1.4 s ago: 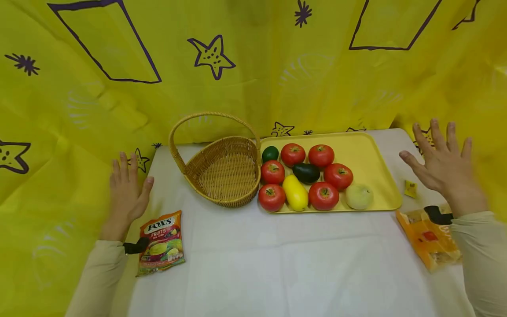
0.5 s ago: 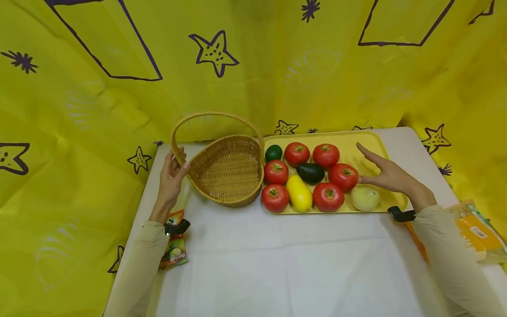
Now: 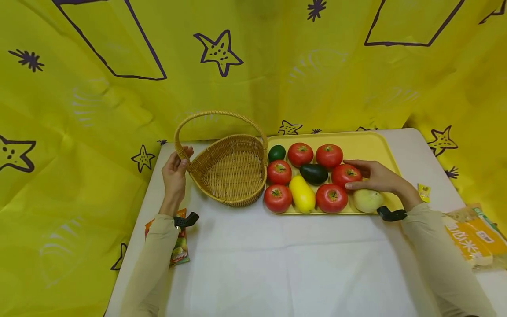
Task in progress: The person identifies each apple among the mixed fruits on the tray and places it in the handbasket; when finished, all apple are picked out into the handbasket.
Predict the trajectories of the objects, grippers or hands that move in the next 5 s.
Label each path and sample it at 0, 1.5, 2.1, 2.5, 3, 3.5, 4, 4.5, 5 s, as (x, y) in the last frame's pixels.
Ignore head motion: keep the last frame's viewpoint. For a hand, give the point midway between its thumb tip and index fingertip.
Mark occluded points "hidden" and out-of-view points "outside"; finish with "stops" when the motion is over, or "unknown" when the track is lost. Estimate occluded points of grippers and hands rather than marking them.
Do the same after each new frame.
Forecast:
red apple: (346, 177) (327, 160) (256, 169) (233, 168) (217, 161) (220, 156) (219, 159) (221, 162) (221, 162)
right hand: (350, 174) (330, 155) (257, 165) (231, 165) (216, 157) (219, 153) (218, 156) stops

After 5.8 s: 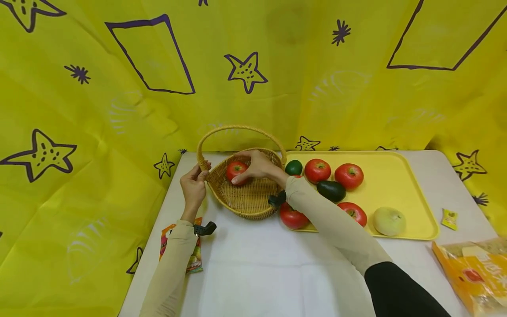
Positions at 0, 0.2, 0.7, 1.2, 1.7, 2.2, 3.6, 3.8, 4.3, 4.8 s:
red apple: (349, 176) (349, 176) (349, 176) (349, 176) (349, 176) (349, 176) (352, 168) (354, 161) (344, 162) (322, 171)
right hand: (237, 168) (240, 168) (268, 183) (325, 169) (358, 165) (360, 166) (354, 167) (356, 161) (349, 158) (326, 166)

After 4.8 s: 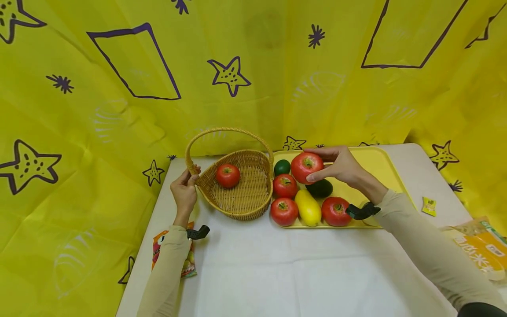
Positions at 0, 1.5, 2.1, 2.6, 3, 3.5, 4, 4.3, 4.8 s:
red apple: (307, 167) (252, 181) (238, 177) (236, 171) (239, 165) (243, 165) (245, 165) stops
right hand: (310, 163) (255, 179) (240, 174) (237, 168) (239, 164) (244, 162) stops

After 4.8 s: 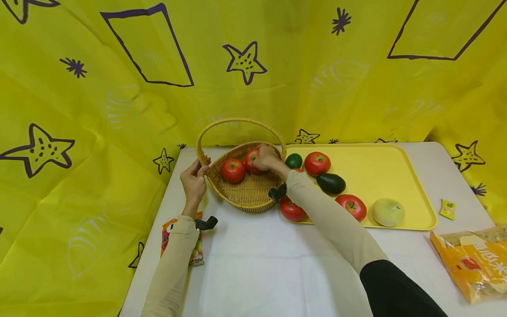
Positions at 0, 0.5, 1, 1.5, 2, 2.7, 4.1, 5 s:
red apple: (352, 208) (352, 208) (352, 208) (352, 208) (352, 208) (354, 213) (338, 195) (284, 189)
right hand: (257, 155) (257, 157) (258, 166) (310, 182) (346, 193) (349, 208) (336, 192) (283, 186)

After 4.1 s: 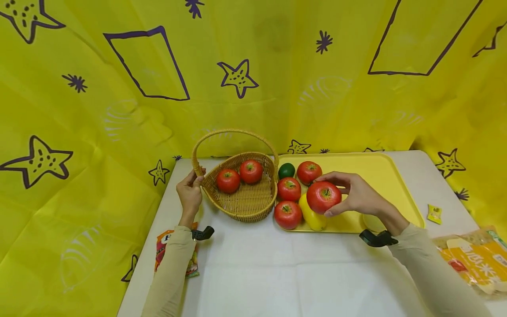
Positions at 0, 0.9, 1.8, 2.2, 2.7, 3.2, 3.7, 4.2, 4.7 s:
red apple: (324, 197) (274, 192) (239, 199) (232, 195) (230, 194) (232, 194) (232, 198) stops
right hand: (325, 198) (275, 192) (238, 200) (232, 195) (230, 195) (231, 193) (232, 197) stops

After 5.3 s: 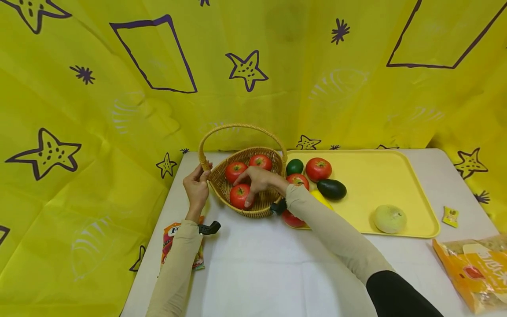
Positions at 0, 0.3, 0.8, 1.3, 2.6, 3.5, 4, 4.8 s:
red apple: (318, 170) (318, 170) (318, 170) (318, 170) (318, 170) (318, 170) (319, 159) (301, 167)
right hand: (243, 196) (244, 195) (248, 189) (270, 180) (320, 160) (321, 165) (323, 155) (305, 164)

